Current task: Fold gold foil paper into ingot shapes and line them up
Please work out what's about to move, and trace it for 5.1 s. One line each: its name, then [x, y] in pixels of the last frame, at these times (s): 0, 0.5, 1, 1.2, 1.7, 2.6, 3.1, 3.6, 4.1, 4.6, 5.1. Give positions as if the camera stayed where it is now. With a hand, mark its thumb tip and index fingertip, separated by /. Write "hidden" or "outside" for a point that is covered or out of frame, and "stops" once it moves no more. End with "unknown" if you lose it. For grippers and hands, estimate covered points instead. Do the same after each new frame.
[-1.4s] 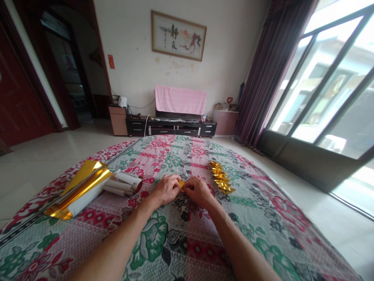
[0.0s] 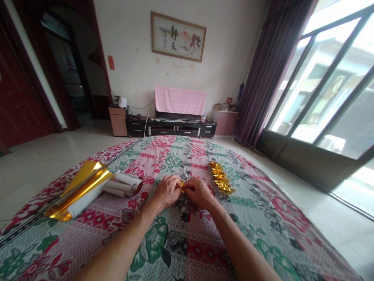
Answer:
left hand: [177, 187]/[181, 189] [177, 187]/[181, 189] [177, 187]/[180, 188] [177, 186]/[180, 188] [170, 182]/[176, 183] [171, 184]/[176, 186] [172, 186]/[176, 189] [174, 187]/[177, 190] [174, 185]/[176, 188] [171, 187]/[175, 190] [171, 187]/[177, 184]

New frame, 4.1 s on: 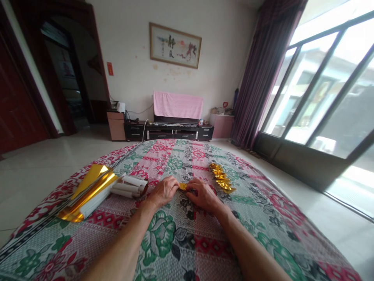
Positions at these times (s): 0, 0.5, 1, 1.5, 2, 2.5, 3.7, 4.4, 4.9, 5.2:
left hand: [178, 185]/[179, 189] [175, 188]/[179, 191] [175, 187]/[180, 185] [177, 187]/[180, 186] [176, 188]/[180, 189] [175, 188]/[181, 184] stops
right hand: [188, 193]/[185, 192] [188, 191]/[184, 192] [190, 190]/[185, 191] [192, 191]/[186, 187] [190, 188]/[186, 190] [188, 187]/[186, 189] [183, 190]/[180, 192] stops

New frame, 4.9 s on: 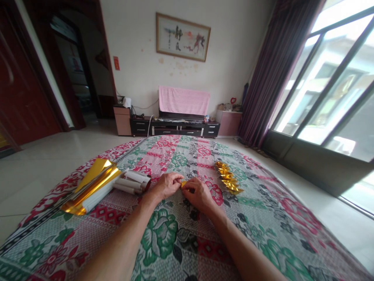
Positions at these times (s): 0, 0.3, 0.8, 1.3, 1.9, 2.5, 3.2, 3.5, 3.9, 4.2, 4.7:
left hand: [179, 183]/[184, 180] [179, 184]/[185, 180] [178, 184]/[184, 179] [179, 184]/[184, 186] [178, 186]/[183, 189] [180, 186]/[183, 189] [181, 184]/[182, 188] [180, 186]/[182, 188] [181, 184]/[187, 183] [181, 183]/[186, 183] [180, 182]/[185, 181]
right hand: [185, 190]/[181, 191] [185, 190]/[182, 188] [185, 191]/[179, 190] [188, 192]/[181, 193] [194, 189]/[189, 190] [195, 189]/[189, 191] [192, 192]/[188, 192] [190, 189]/[188, 192] [192, 187]/[189, 188] [192, 188]/[190, 188] [194, 185]/[192, 189]

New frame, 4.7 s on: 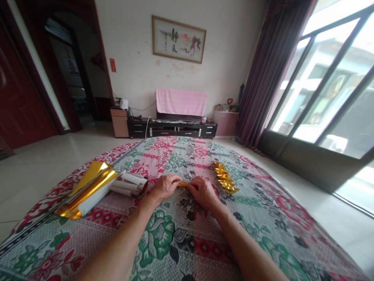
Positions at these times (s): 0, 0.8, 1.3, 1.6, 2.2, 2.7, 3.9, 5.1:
left hand: [177, 182]/[182, 181] [175, 184]/[178, 188] [176, 183]/[177, 188] [176, 180]/[175, 187] [177, 181]/[174, 187] [177, 180]/[174, 185] [177, 181]/[174, 184] [179, 183]/[177, 187]

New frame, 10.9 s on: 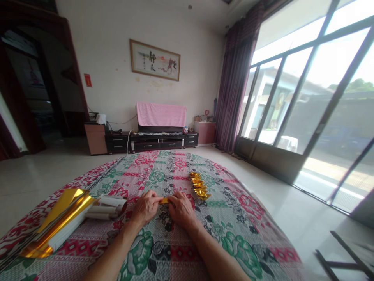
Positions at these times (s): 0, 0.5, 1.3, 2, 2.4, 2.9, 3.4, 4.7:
left hand: [157, 200]/[164, 199] [160, 202]/[163, 199] [159, 198]/[162, 199] [159, 193]/[161, 192] [161, 197]/[163, 195] [162, 198]/[163, 195] [165, 201]/[167, 195] [160, 200]/[166, 193]

